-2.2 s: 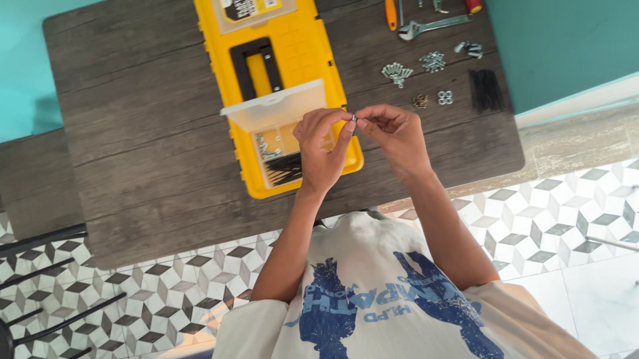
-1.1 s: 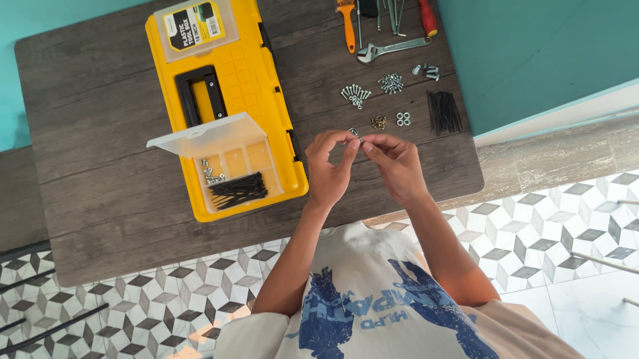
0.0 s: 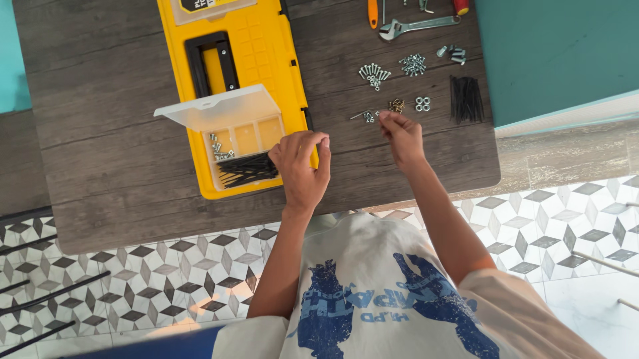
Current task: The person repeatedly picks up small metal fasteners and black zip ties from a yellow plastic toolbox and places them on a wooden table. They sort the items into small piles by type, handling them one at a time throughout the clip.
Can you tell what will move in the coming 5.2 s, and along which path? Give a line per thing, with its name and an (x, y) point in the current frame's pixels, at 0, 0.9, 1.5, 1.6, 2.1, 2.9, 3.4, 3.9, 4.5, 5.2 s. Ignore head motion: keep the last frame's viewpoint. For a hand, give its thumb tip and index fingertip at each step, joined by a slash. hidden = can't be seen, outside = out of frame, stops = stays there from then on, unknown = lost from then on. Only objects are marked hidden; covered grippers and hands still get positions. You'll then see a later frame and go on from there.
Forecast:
small silver bolt: hidden hidden hidden hidden hidden (204, 163) (313, 135) (412, 94) (437, 79) (392, 108)
left hand: (328, 142)/(325, 139) (311, 160)/(310, 157) (187, 179)/(169, 155) (191, 178)/(176, 153) (191, 179)/(176, 153) (188, 181)/(175, 159) (272, 163)/(267, 144) (334, 135)/(331, 118) stops
right hand: (382, 115)/(379, 115) (363, 121)/(362, 119) (203, 165)/(190, 155) (201, 164)/(184, 154) (202, 164)/(187, 158) (210, 166)/(212, 160) (324, 137)/(314, 139) (425, 92)/(412, 105) (443, 82)/(441, 69) (390, 112)/(394, 102)

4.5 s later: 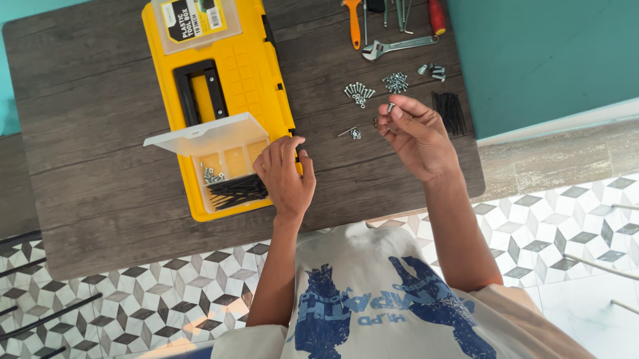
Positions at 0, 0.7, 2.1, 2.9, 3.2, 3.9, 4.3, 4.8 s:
small silver bolt: (390, 108) (363, 129) hidden hidden hidden hidden hidden hidden
small silver bolt: hidden hidden hidden hidden hidden hidden (171, 196) (251, 182)
left hand: (304, 153)/(300, 140) (303, 155)/(301, 143) (294, 170)/(292, 158) (255, 195)/(252, 187) (171, 206)/(166, 191) (172, 206)/(160, 189) (173, 206)/(167, 196) (242, 189)/(251, 182)
right hand: (396, 110)/(393, 99) (362, 133)/(365, 124) (364, 150)/(363, 134) (328, 152)/(328, 146) (205, 194)/(195, 188) (178, 190)/(177, 182) (175, 201)/(176, 191) (254, 189)/(252, 177)

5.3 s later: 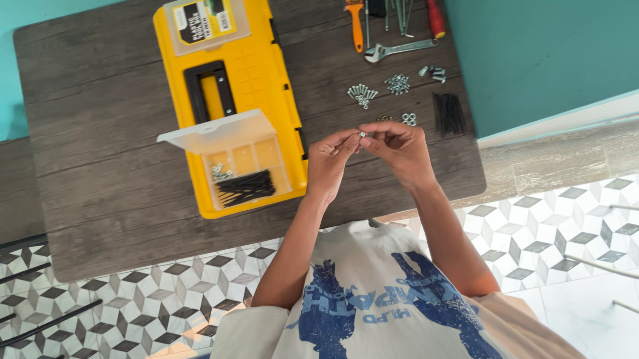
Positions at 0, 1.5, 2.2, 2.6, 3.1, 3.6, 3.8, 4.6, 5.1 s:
small silver bolt: hidden hidden hidden hidden hidden hidden hidden (182, 188) (236, 172)
left hand: (357, 140)/(362, 133) (347, 160)/(340, 144) (349, 163)/(342, 145) (350, 163)/(343, 145) (362, 172)/(359, 157) (214, 206)/(216, 199) (171, 204)/(167, 188) (169, 200)/(168, 184) (205, 200)/(201, 187)
right hand: (363, 142)/(361, 129) (365, 138)/(366, 133) (365, 143)/(361, 131) (362, 142)/(362, 129) (366, 147)/(363, 139) (234, 186)/(224, 180) (193, 200)/(182, 193) (184, 190)/(187, 182) (246, 175)/(241, 173)

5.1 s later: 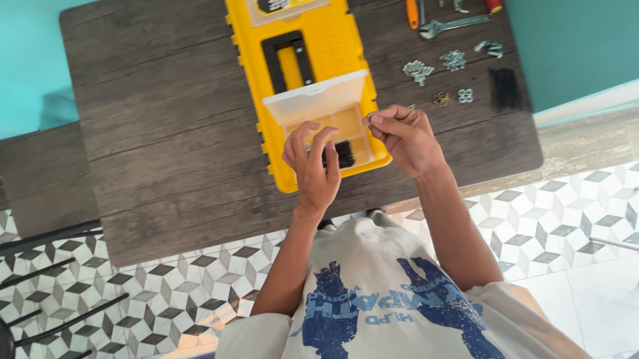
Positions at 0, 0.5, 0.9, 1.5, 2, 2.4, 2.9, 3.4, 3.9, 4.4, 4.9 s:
small silver bolt: (370, 117) (481, 76) (529, 62) (520, 59) (462, 80) (419, 112) (426, 112) hidden hidden hidden hidden
left hand: (331, 147)/(334, 132) (412, 115)/(416, 102) (413, 107)/(417, 99) (420, 104)/(423, 95) (420, 107)/(423, 100) (414, 112)/(417, 103) (417, 114)/(421, 106) (353, 147)/(357, 140) (293, 160)/(284, 140) stops
right hand: (379, 120)/(376, 117) (487, 80)/(484, 79) (531, 66)/(533, 61) (525, 63)/(531, 57) (465, 86)/(467, 77) (421, 116)/(420, 109) (434, 108)/(433, 104) (388, 116)/(384, 111) (306, 147)/(297, 134) (298, 142)/(292, 133) (305, 141)/(303, 137)

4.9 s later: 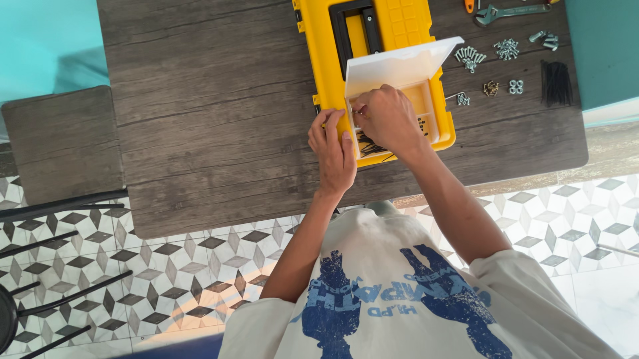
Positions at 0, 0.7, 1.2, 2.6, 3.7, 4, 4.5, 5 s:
small silver bolt: (355, 112) (380, 108) (440, 101) (567, 67) (476, 97) (457, 101) (453, 104) hidden
small silver nut: hidden hidden (435, 104) (547, 67) (458, 100) (449, 103) (446, 105) hidden
left hand: (347, 135)/(342, 112) (362, 130)/(352, 109) (437, 111)/(440, 95) (547, 73)/(545, 65) (459, 102)/(456, 100) (450, 106)/(447, 104) (446, 110)/(445, 104) (445, 112)/(443, 103)
right hand: (359, 115)/(358, 111) (381, 110)/(380, 103) (440, 109)/(438, 96) (561, 74)/(575, 59) (477, 98)/(476, 93) (459, 104)/(458, 97) (456, 105)/(456, 97) (464, 105)/(463, 91)

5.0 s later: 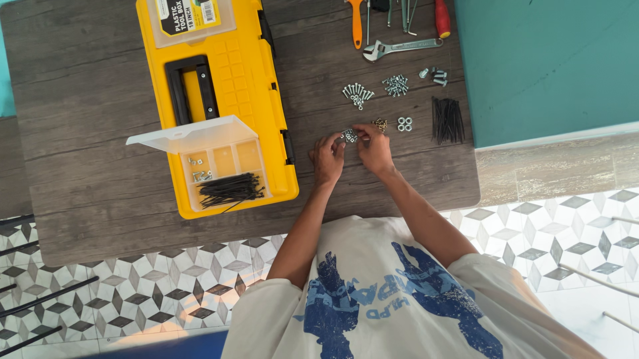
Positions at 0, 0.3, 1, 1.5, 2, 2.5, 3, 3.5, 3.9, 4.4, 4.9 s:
small silver bolt: hidden hidden hidden hidden hidden hidden hidden hidden hidden (151, 194) (166, 212)
left hand: (344, 146)/(342, 135) (344, 147)/(342, 137) (271, 212)/(270, 198) (133, 215)/(119, 197) (146, 212)/(136, 192) (141, 214)/(134, 194) (142, 215)/(133, 195) (143, 215)/(132, 196) (145, 216)/(134, 196) (141, 217)/(126, 198) (151, 232)/(139, 225)
right hand: (359, 140)/(354, 125) (361, 142)/(358, 126) (288, 171)/(285, 165) (150, 214)/(132, 201) (157, 206)/(139, 196) (159, 210)/(147, 197) (160, 204)/(159, 201) (166, 204)/(164, 197) (159, 209)/(163, 202) (155, 200)/(158, 192) (191, 205)/(189, 195)

